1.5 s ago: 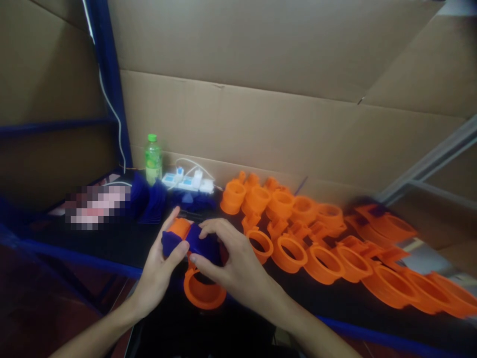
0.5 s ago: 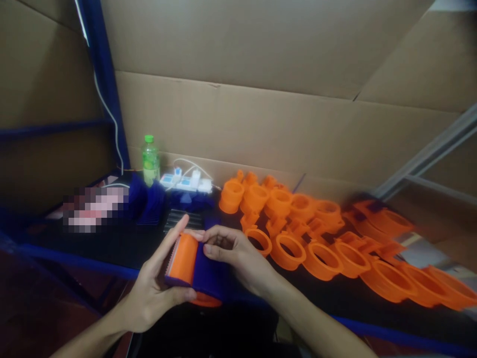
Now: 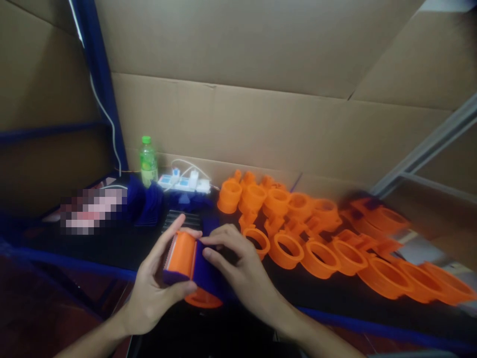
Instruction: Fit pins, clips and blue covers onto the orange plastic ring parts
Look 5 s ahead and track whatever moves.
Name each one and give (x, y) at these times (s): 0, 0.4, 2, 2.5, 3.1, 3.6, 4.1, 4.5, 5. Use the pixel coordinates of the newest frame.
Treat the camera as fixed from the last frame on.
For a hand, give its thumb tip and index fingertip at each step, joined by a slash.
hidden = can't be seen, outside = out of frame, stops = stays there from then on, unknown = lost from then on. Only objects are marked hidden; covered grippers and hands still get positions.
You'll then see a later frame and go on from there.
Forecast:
orange tape dispenser with blue cover: (198, 268) (223, 234) hidden hidden (345, 220) stops
orange plastic ring part: (323, 211) (323, 211) (323, 211) (287, 208) (258, 205) (191, 254) (162, 261) (163, 262) (166, 266)
serrated metal blade: hidden hidden hidden hidden hidden hidden hidden (188, 258) (206, 230)
left hand: (194, 274)/(179, 216) (179, 239)/(162, 204) (177, 240)/(185, 229) (177, 239)/(187, 232) (193, 241)/(199, 217) (170, 225)/(180, 211) (155, 219)/(177, 217) (159, 217)/(178, 218) (169, 221)/(182, 222)
right hand: (205, 252)/(199, 239) (232, 256)/(231, 216) unknown

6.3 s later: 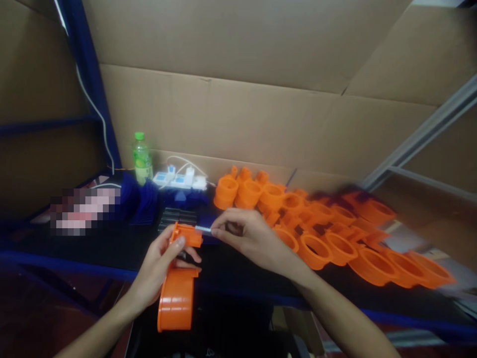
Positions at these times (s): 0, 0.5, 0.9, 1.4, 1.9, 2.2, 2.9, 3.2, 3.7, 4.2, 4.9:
orange plastic ring part: (177, 280) (174, 281) (175, 281) (180, 286) (178, 284) (165, 269) (161, 267) (163, 266) (178, 276) (175, 277) (167, 267)
serrated metal blade: (204, 230) (210, 228) (209, 227) (196, 230) (185, 228) (166, 214) (160, 211) (161, 211) (177, 220) (174, 220) hidden
black plastic clip: hidden hidden hidden hidden hidden hidden (187, 217) (192, 212) (179, 227) (175, 226) (166, 218)
left hand: (187, 235)/(192, 231) (183, 232)/(190, 230) (181, 233)/(189, 230) (189, 240)/(194, 239) (187, 237)/(192, 236) (165, 223)/(177, 222) (158, 219)/(174, 219) (160, 219)/(174, 220) (186, 232)/(184, 226) (181, 229)/(182, 227) (169, 220)/(175, 220)
right hand: (212, 230)/(213, 233) (219, 227)/(220, 231) (215, 226)/(217, 231) (206, 231)/(209, 234) (190, 226)/(193, 230) (194, 207)/(192, 207) (193, 227)/(194, 222) (202, 217)/(201, 212) (191, 230)/(191, 227) (189, 230)/(188, 231) (185, 194)/(183, 191)

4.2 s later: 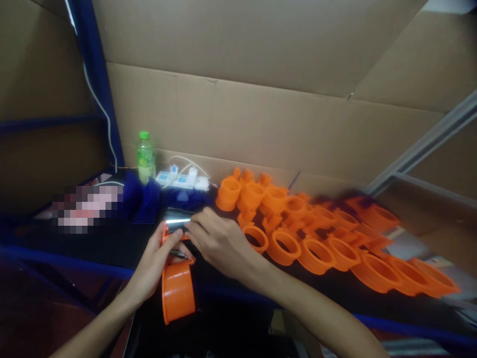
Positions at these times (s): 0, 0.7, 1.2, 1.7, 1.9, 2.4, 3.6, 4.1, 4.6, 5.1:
orange plastic ring part: (177, 277) (170, 268) (169, 270) (170, 265) (173, 266) (173, 271) (174, 292) (202, 299) (185, 277) (181, 280)
black plastic clip: (178, 227) (169, 218) (170, 219) (160, 218) (162, 217) (166, 219) (176, 229) (185, 229) hidden hidden
small blue side cap: hidden hidden hidden (191, 203) (185, 212) (182, 225) (187, 235) (196, 234) (172, 232) (164, 237)
left hand: (184, 230)/(184, 227) (172, 221)/(178, 220) (172, 222)/(178, 221) (165, 218)/(173, 216) (169, 220)/(173, 217) (172, 223)/(171, 220) (180, 233)/(183, 237) (184, 234)/(198, 229) (178, 229)/(188, 226) (167, 232)/(177, 231)
right hand: (192, 231)/(191, 232) (188, 195)/(186, 191) (180, 199)/(183, 191) (190, 197)/(187, 200) (192, 213)/(187, 213) (180, 234)/(178, 220) (190, 252)/(189, 224) (206, 245)/(198, 222) (211, 222)/(204, 210) (223, 227)/(219, 221)

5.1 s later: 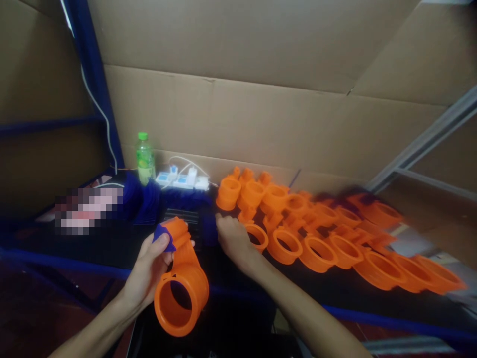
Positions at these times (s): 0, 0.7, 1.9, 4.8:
orange plastic ring part: (181, 280) (192, 265) (193, 268) hidden
small blue side cap: (163, 238) (165, 238) (167, 254) hidden
blue plastic cover: (210, 231) (197, 241) (201, 246) hidden
left hand: (166, 232)/(176, 231) (175, 232)/(177, 226) (184, 253)/(176, 232) (176, 229)/(183, 223)
right hand: (223, 226)/(219, 221) (210, 231)/(207, 231) (201, 264)/(209, 254) unknown

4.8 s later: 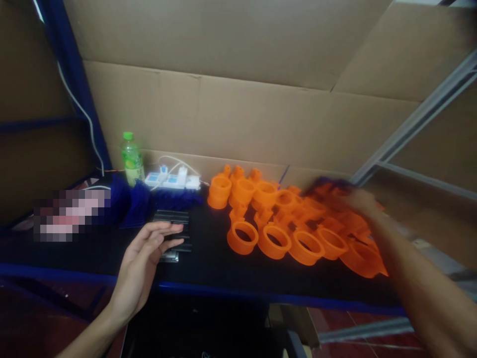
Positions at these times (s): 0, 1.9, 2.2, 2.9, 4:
serrated metal blade: (169, 258) (169, 258) (169, 258) hidden (179, 256)
left hand: (162, 230)/(170, 224) (168, 236)/(178, 233) (168, 236)/(178, 234) (130, 220)/(153, 210) (132, 217)/(162, 217)

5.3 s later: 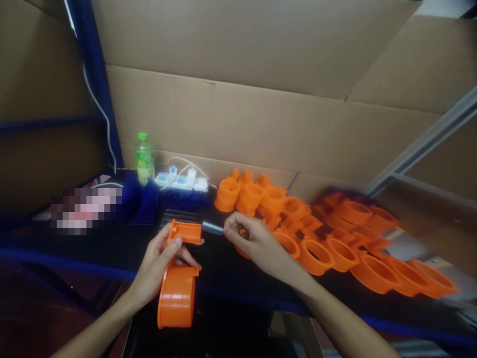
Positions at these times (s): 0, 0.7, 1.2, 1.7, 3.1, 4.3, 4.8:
orange plastic ring part: (177, 280) (185, 292) (189, 300) (177, 303) (171, 250) (190, 225) (189, 217)
serrated metal blade: (213, 228) (207, 232) (198, 237) (196, 236) (175, 195) (203, 197) (200, 194)
black plastic clip: hidden hidden hidden hidden (205, 189) (202, 202) (200, 202)
left hand: (183, 234)/(190, 226) (193, 241)/(200, 236) (201, 251)/(202, 250) (191, 245)/(199, 242) (173, 203)/(182, 205) (200, 201)/(203, 207) (196, 197)/(199, 207)
right hand: (225, 226)/(229, 236) (220, 226)/(223, 236) (211, 236)/(216, 241) (176, 233)/(175, 227) (209, 194)/(208, 189) (212, 210)/(203, 202) (215, 210)/(208, 198)

